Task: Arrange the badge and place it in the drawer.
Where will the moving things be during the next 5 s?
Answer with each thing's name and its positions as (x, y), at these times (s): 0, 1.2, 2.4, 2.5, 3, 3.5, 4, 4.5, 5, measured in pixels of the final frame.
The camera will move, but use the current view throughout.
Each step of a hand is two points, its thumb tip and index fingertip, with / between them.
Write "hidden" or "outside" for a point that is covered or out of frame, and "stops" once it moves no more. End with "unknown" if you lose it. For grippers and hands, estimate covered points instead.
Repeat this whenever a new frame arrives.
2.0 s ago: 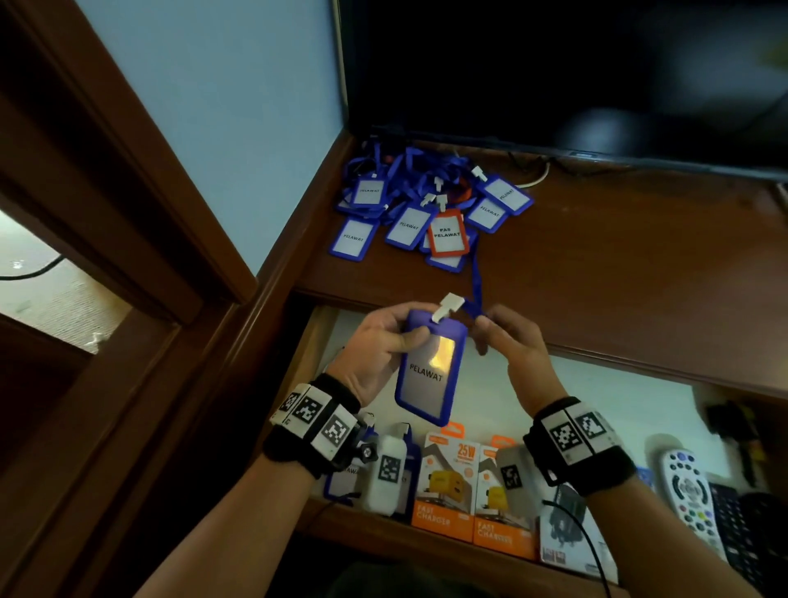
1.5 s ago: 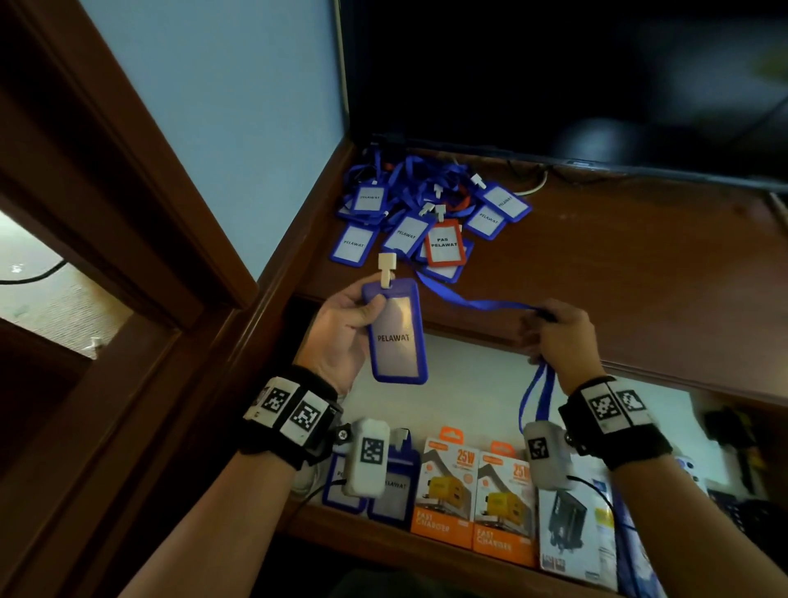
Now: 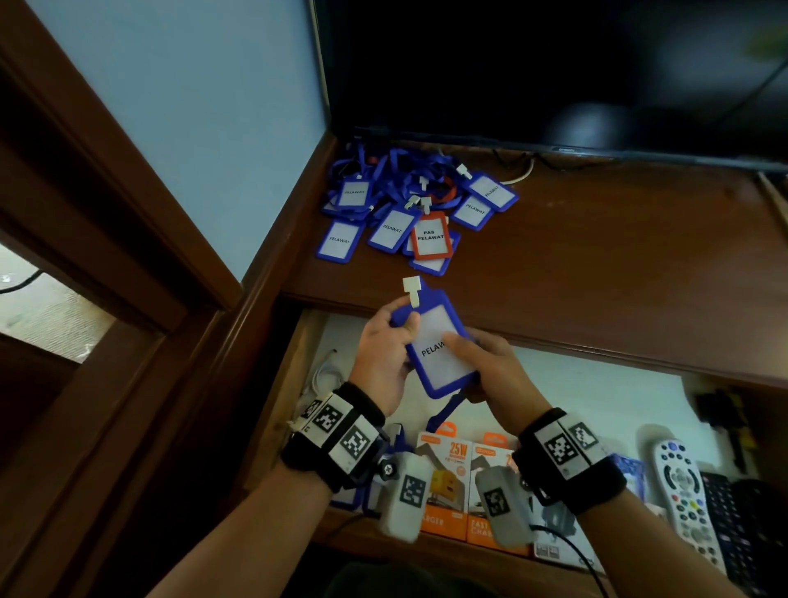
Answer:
blue PELAWAT badge with lanyard: (436, 344) (438, 322) (423, 391) (422, 400) (424, 400) (431, 323) (428, 322) (408, 321) (433, 344)
left hand: (417, 315)/(415, 297) (405, 318)/(410, 318) (417, 367)/(395, 378) (409, 377)/(391, 387) (398, 372)/(408, 368) (399, 326)/(411, 321) (396, 325)/(406, 320) (376, 326)/(386, 318) (401, 332)/(410, 332)
right hand: (446, 334)/(441, 349) (445, 350)/(438, 358) (428, 374)/(426, 374) (421, 374)/(423, 373) (422, 383)/(428, 392) (418, 382)/(433, 410) (422, 390)/(435, 412) (419, 384)/(430, 410) (425, 389)/(430, 416)

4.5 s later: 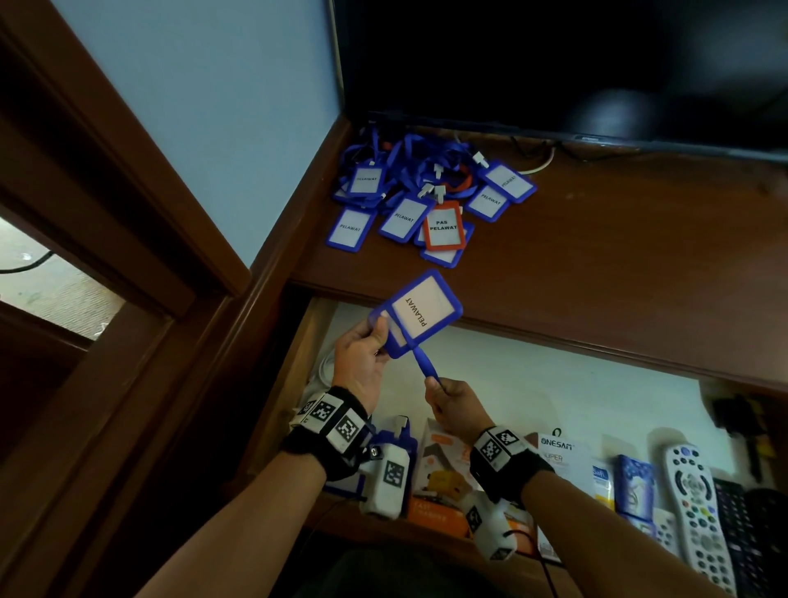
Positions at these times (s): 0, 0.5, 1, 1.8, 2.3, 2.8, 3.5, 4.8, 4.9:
blue PELAWAT badge with lanyard: (417, 313) (441, 337) (408, 300) (448, 394) (431, 364) (371, 450) (386, 475) (397, 463) (397, 463)
left hand: (384, 317)/(394, 309) (410, 324)/(418, 325) (377, 296)/(384, 293) (417, 365)/(429, 361) (399, 352)/(410, 346) (378, 416)/(367, 418) (409, 452)/(404, 426) (416, 234)/(396, 206) (417, 237)/(395, 205)
right hand: (426, 377)/(436, 405) (432, 382)/(436, 411) (432, 376)/(429, 406) (435, 347)/(442, 364) (422, 378)/(426, 380) (425, 442)/(432, 433) (430, 442)/(438, 435) (494, 295)/(517, 279) (494, 291)/(517, 280)

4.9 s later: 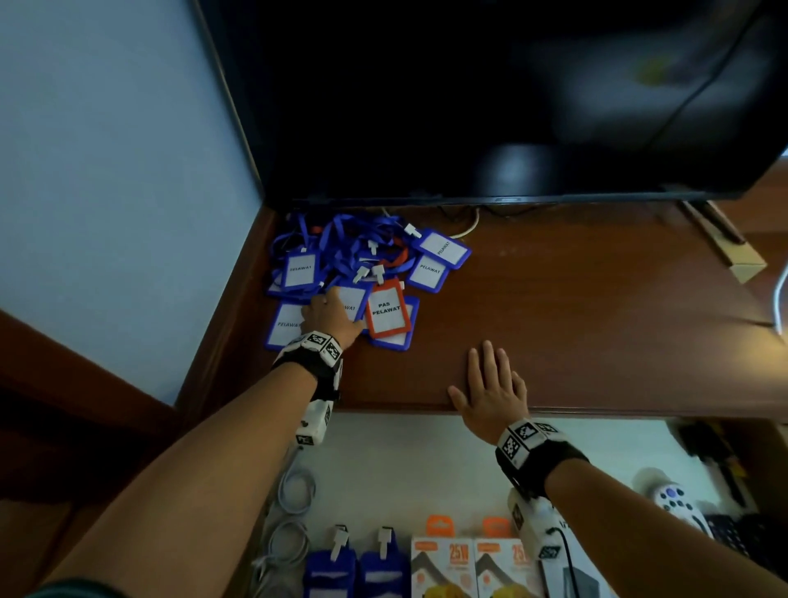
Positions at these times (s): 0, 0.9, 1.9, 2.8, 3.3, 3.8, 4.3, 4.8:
blue PELAWAT badge with lanyard: (350, 302) (427, 245) (457, 488) (459, 520) (382, 399) (437, 453) (480, 533) (407, 416)
left hand: (363, 323)/(334, 292) (431, 301)/(423, 242) (437, 456)/(434, 407) (430, 496)/(431, 484) (351, 414)/(355, 412) (413, 437)/(405, 453) (440, 492)/(451, 487) (368, 425)/(373, 415)
right hand: (454, 379)/(473, 351) (423, 324)/(453, 288) (438, 483)/(443, 485) (441, 508)/(450, 513) (453, 450)/(458, 480) (438, 469)/(449, 485) (470, 477)/(481, 497) (423, 463)/(437, 503)

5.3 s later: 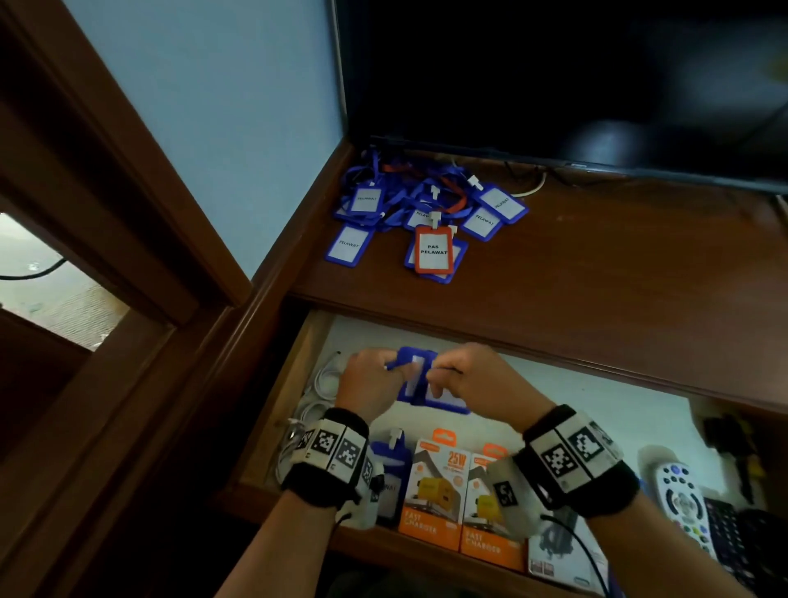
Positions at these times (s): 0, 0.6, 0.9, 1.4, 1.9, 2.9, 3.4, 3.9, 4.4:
blue PELAWAT badge with lanyard: (431, 381) (452, 399) (426, 355) (328, 369) (281, 427) (370, 446) stops
red PAS PELAWAT badge with lanyard: (433, 249) (433, 249) (433, 249) (433, 249) (427, 245) (447, 322) (447, 390) (438, 361) (456, 364)
left hand: (415, 361)/(402, 383) (418, 365)/(431, 363) (396, 340)/(416, 334) (339, 366)/(344, 371) (332, 425)/(324, 425) (398, 388)/(392, 380) (458, 351)/(461, 330) (433, 323)/(439, 305) (428, 348)/(419, 344)
right hand: (425, 370)/(434, 395) (445, 368)/(445, 382) (425, 363)/(430, 381) (416, 335)/(411, 348) (414, 258)/(458, 253) (462, 333)/(463, 331) (480, 340)/(470, 350) (485, 328)/(447, 365) (473, 369)/(468, 372)

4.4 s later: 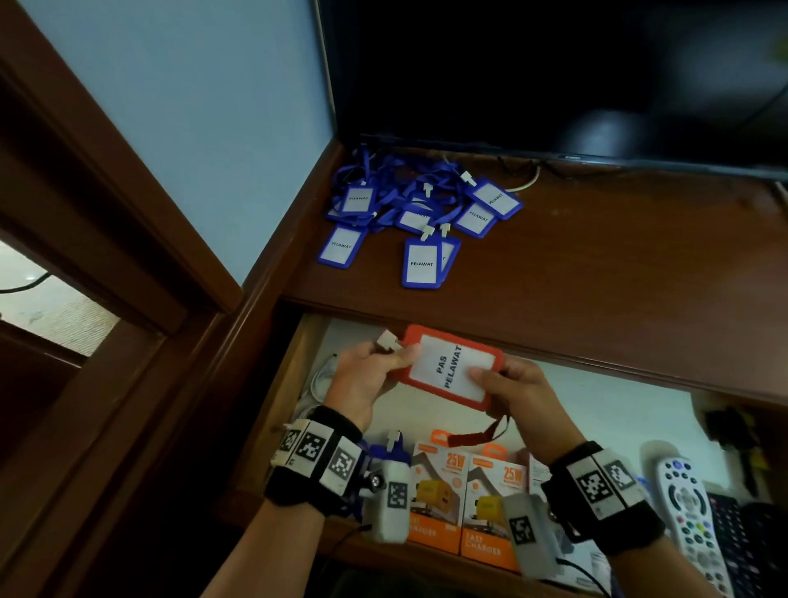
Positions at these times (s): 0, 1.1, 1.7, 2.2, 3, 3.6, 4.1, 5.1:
red PAS PELAWAT badge with lanyard: (448, 367) (420, 351) (444, 387) (449, 413) (426, 358) (456, 426) (422, 362) (364, 483)
left hand: (420, 351)/(412, 347) (394, 370)/(393, 360) (428, 390)/(425, 383) (416, 399)/(426, 389) (401, 362)/(402, 352) (425, 404)/(434, 396) (391, 367)/(404, 359) (379, 452)/(375, 450)
right hand: (467, 371)/(461, 375) (476, 389)/(482, 415) (454, 400)/(453, 406) (460, 379)/(463, 393) (422, 388)/(423, 411) (451, 373)/(467, 400) (417, 378)/(419, 393) (408, 304)/(415, 282)

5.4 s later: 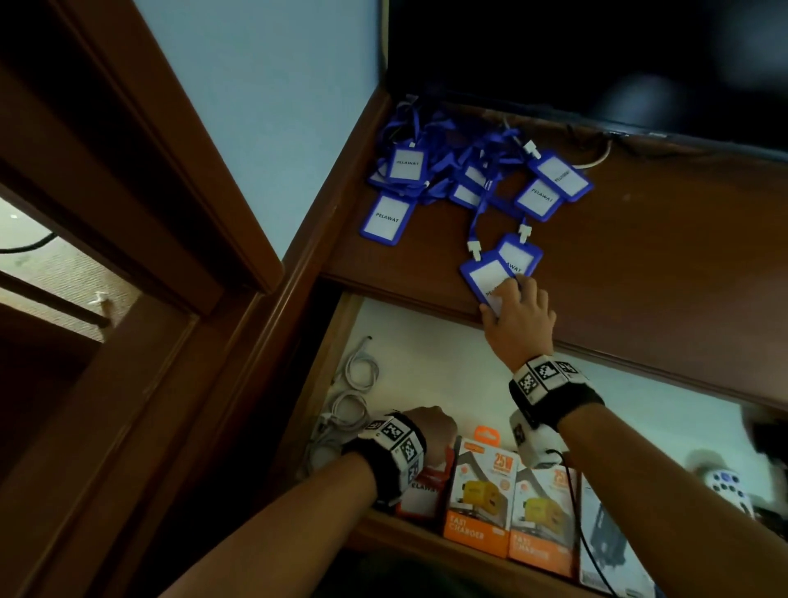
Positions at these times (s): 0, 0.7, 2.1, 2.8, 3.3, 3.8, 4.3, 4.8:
blue PELAWAT badge with lanyard: (491, 282) (510, 334) (565, 358) (729, 528) (642, 492) (524, 489) (530, 455) (578, 574)
left hand: (437, 455)/(432, 451) (489, 322)/(487, 318) (531, 329)/(510, 276) (630, 420)/(608, 390) (547, 419)/(537, 391) (456, 452)/(466, 436) (468, 416)/(473, 407) (513, 505)/(536, 495)
right hand: (484, 308)/(502, 293) (484, 363)/(521, 312) (620, 350)/(597, 388) (711, 510)/(683, 486) (644, 459)/(640, 469) (557, 451)/(585, 496) (546, 495)/(543, 505) (555, 455)/(564, 482)

